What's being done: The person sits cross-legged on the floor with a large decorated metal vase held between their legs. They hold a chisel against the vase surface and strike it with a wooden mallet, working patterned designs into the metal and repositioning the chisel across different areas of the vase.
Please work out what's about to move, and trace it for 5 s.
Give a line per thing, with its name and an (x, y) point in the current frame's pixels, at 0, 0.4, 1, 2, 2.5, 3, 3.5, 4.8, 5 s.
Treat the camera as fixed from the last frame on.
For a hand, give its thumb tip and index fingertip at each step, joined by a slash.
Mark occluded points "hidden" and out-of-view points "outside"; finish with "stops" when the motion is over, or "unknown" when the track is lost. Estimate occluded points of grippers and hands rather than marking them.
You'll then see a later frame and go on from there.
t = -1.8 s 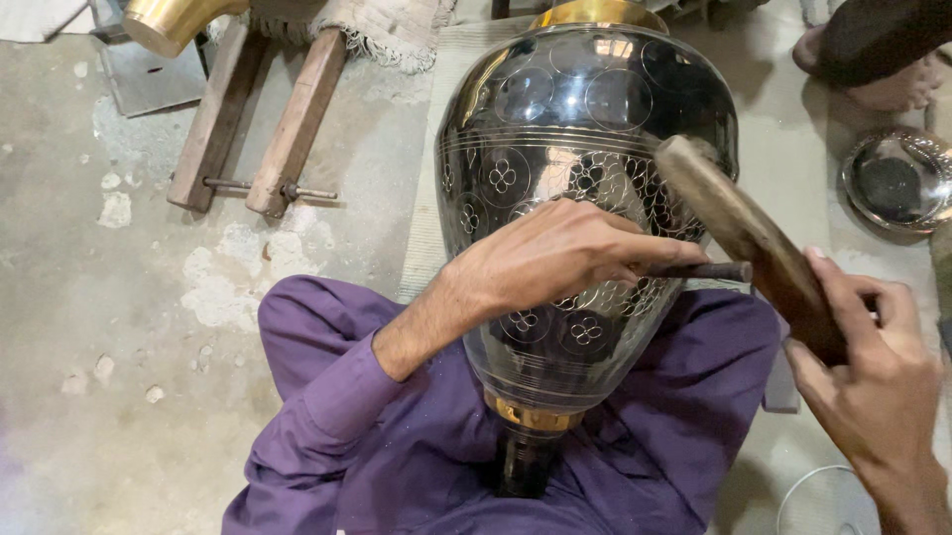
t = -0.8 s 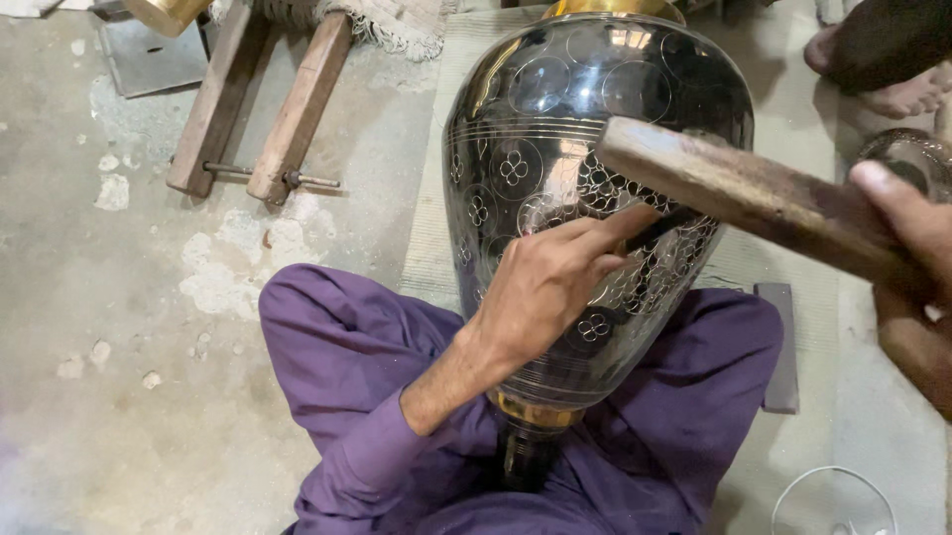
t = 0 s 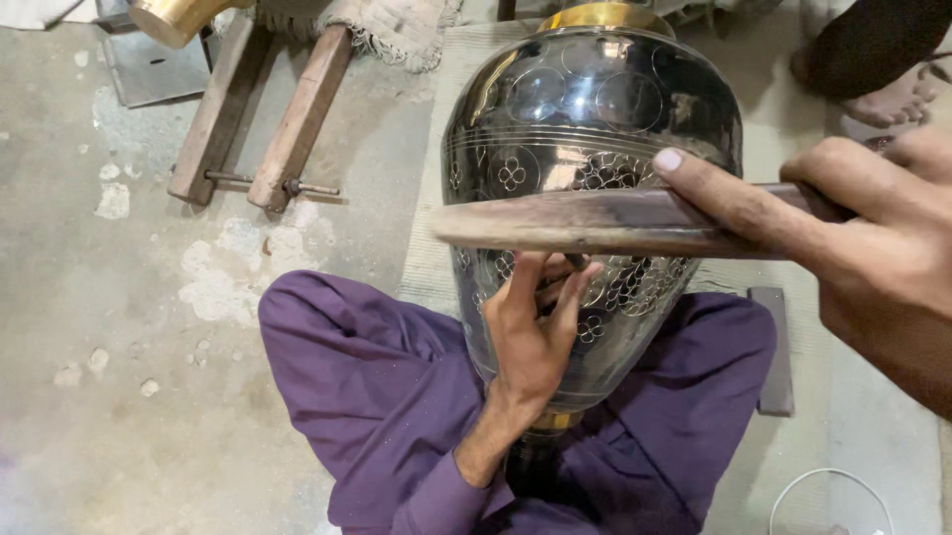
dark metal chisel: (570, 260) (566, 256) (554, 293) (596, 244) (624, 247) (638, 246) (684, 271) (694, 277) (699, 294)
wooden stick mallet: (647, 223) (681, 160) (647, 243) (673, 201) (702, 202) (762, 217) (749, 272) (879, 394) (824, 332)
left hand: (587, 273)/(564, 245) (588, 267)/(565, 240) (585, 275)/(541, 237) (598, 264)/(591, 220) (609, 272)/(621, 219) (621, 274)/(639, 224) (640, 287)/(709, 248) (655, 270)/(711, 248) (641, 270)/(708, 267)
right hand: (786, 215)/(687, 156) (833, 201)/(755, 117) (784, 220)/(682, 167) (806, 233)/(753, 141) (822, 260)/(794, 158) (858, 301)/(839, 217) (754, 360)/(785, 287) (781, 370)/(829, 358) (754, 371)/(814, 365)

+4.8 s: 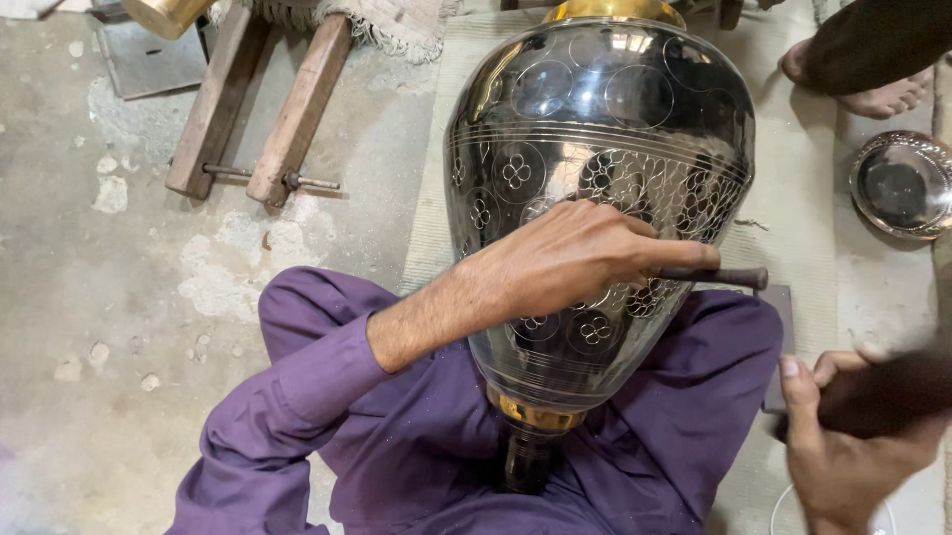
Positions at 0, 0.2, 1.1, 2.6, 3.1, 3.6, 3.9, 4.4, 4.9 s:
dark metal chisel: (699, 275) (704, 292) (711, 287) (709, 296) (681, 235) (631, 227) (674, 236) (698, 274) (709, 269)
wooden stick mallet: (885, 394) (830, 331) (748, 318) (840, 338) (826, 244) (788, 227) (907, 240) (884, 384) (810, 309)
left hand: (660, 267)/(717, 246) (645, 267)/(714, 265) (654, 268)/(723, 260) (649, 256)/(725, 272) (634, 266)/(675, 210) (622, 258)/(637, 191) (629, 264)/(673, 215) (646, 272)/(713, 245) (649, 257)/(722, 247)
right hand: (785, 369)/(834, 357) (758, 368)/(819, 364) (698, 376)/(761, 336) (764, 366)/(798, 359) (862, 341)/(889, 303) (889, 300)/(894, 273) (856, 324)/(884, 293) (807, 358)/(838, 340) (742, 357)/(780, 357)

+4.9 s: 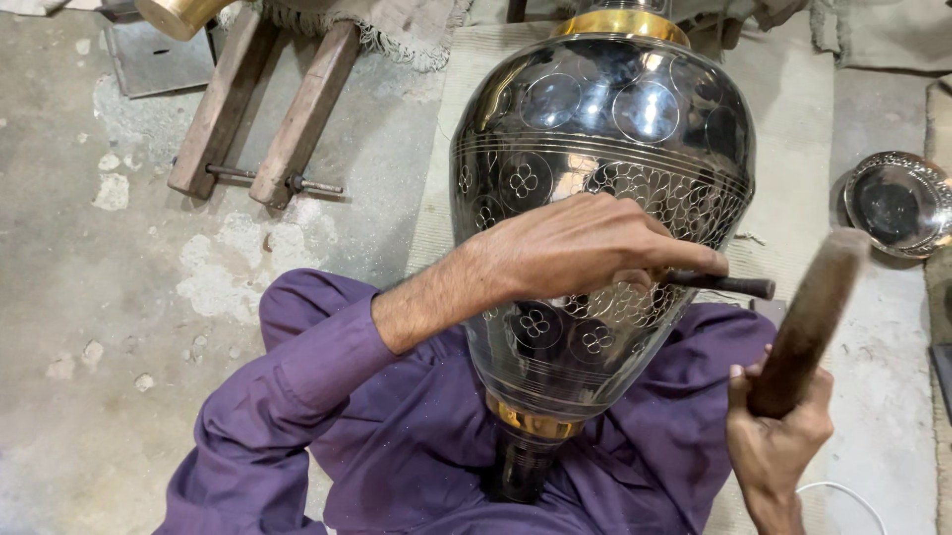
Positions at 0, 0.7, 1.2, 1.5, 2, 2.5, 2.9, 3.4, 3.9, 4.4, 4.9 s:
dark metal chisel: (710, 282) (703, 317) (706, 310) (703, 294) (657, 230) (593, 230) (640, 221) (691, 279) (688, 273) (670, 255) (672, 251)
wooden stick mallet: (808, 324) (857, 429) (786, 345) (830, 311) (813, 215) (748, 152) (791, 184) (898, 294) (901, 340) (926, 302) (941, 283)
left hand: (650, 268)/(723, 260) (657, 282)/(734, 296) (656, 284)/(724, 287) (652, 278)/(708, 269) (625, 260)/(654, 201) (608, 262)/(588, 205) (621, 256)/(639, 194) (641, 276)/(708, 255) (643, 278)/(709, 249) (621, 273)/(672, 233) (628, 277)/(675, 228)
right hand: (740, 370)/(778, 371) (753, 376)/(796, 373) (755, 377)/(796, 365) (790, 364)/(834, 350) (879, 291)/(894, 253) (831, 242)/(792, 152) (868, 225)/(866, 146) (814, 339)/(876, 300) (831, 325)/(925, 277) (841, 292)/(864, 289) (876, 321)/(897, 314)

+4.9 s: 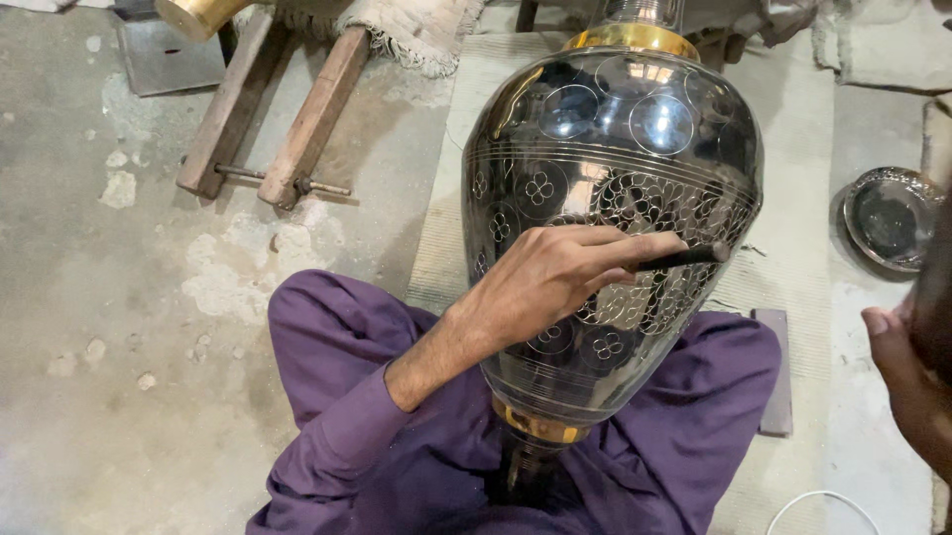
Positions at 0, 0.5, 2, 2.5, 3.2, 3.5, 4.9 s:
dark metal chisel: (674, 260) (662, 249) (621, 238) (680, 270) (654, 250) (621, 239) (684, 279)
wooden stick mallet: (934, 297) (882, 213) (787, 213) (824, 244) (775, 236) (789, 203) (918, 351)
left hand: (630, 285)/(678, 238) (625, 272)/(664, 218) (618, 270)/(620, 209) (637, 292)/(688, 259) (619, 277)/(654, 224) (605, 270)/(619, 212) (633, 300)/(696, 260)
right hand: (870, 333)/(891, 327) (857, 296)/(861, 247) (905, 268)/(862, 182) (855, 331)/(900, 264) (870, 304)/(871, 247) (871, 278)/(859, 228) (838, 351)/(885, 331)

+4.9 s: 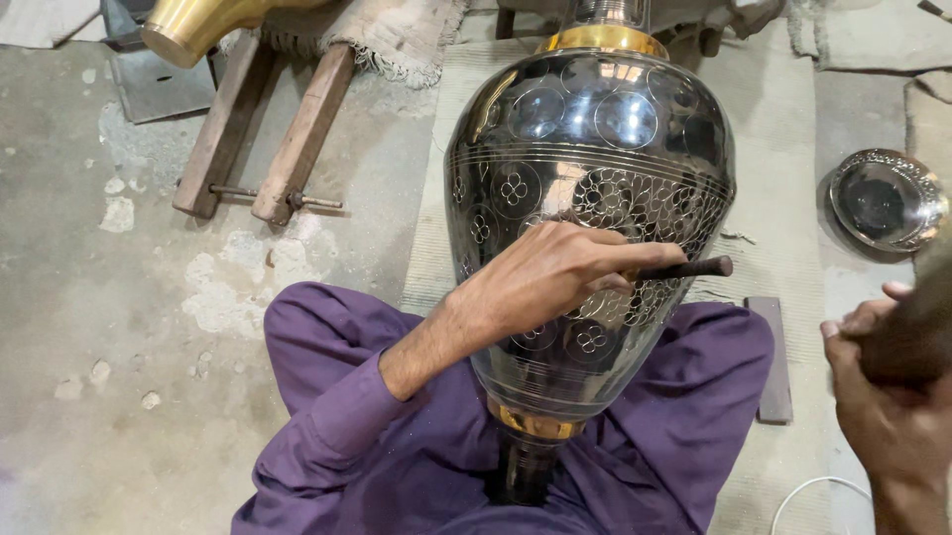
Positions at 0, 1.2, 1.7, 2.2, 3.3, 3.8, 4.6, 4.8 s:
dark metal chisel: (674, 270) (680, 281) (670, 271) (678, 271) (589, 271) (570, 284) (571, 287) (583, 277)
wooden stick mallet: (913, 330) (807, 299) (772, 284) (808, 299) (804, 174) (620, 228) (592, 236) (631, 217)
left hand: (626, 295)/(684, 250) (629, 302)/(687, 260) (631, 299)/(687, 250) (632, 298)/(685, 248) (593, 293)/(587, 245) (583, 292)/(565, 261) (588, 295)/(569, 270) (592, 292)/(577, 254)
right hand: (835, 335)/(880, 311) (813, 349)/(848, 336) (800, 347)/(825, 300) (828, 352)/(859, 316) (876, 275)/(836, 191) (785, 258)/(717, 177) (758, 266)/(686, 180) (772, 261)/(725, 168)

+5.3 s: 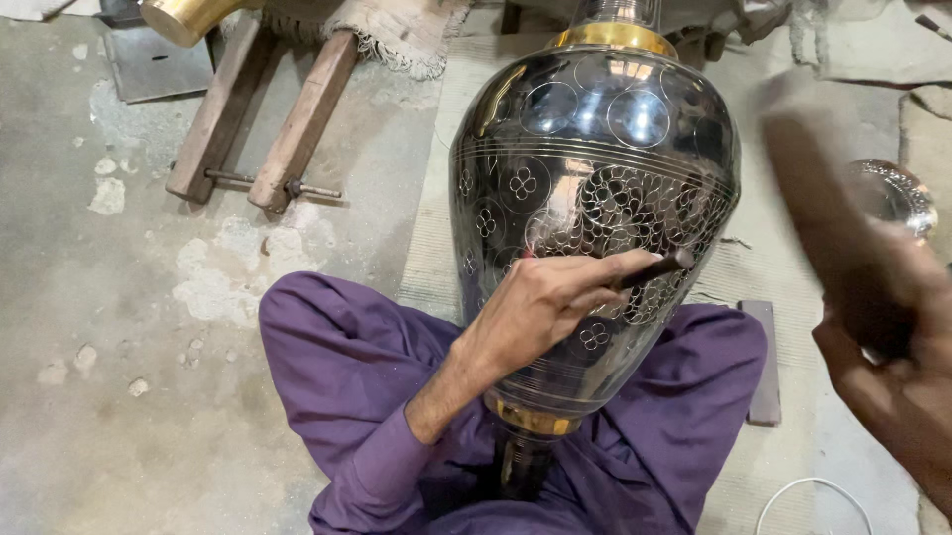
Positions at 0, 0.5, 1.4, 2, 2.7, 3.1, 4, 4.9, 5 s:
dark metal chisel: (650, 272) (672, 291) (553, 303) (578, 270) (591, 212) (638, 217) (691, 282) stops
wooden stick mallet: (833, 215) (757, 295) (621, 266) (631, 223) (716, 262) (724, 257) (733, 267) (829, 308) (854, 365)
left hand: (618, 301)/(650, 250) (609, 306)/(675, 276) (588, 293)/(580, 264) (592, 294)/(577, 253) (582, 254)/(596, 194) (614, 256)/(644, 191) (636, 258)/(702, 265) (652, 274)/(700, 265) (635, 251)/(700, 255)
right hand: (825, 318)/(850, 229) (786, 339)/(814, 282) (776, 272)/(721, 214) (789, 285)/(740, 189) (773, 343)/(775, 253) (765, 342)/(777, 269) (730, 350)/(777, 290) (771, 347)/(809, 341) (791, 350)/(837, 336)

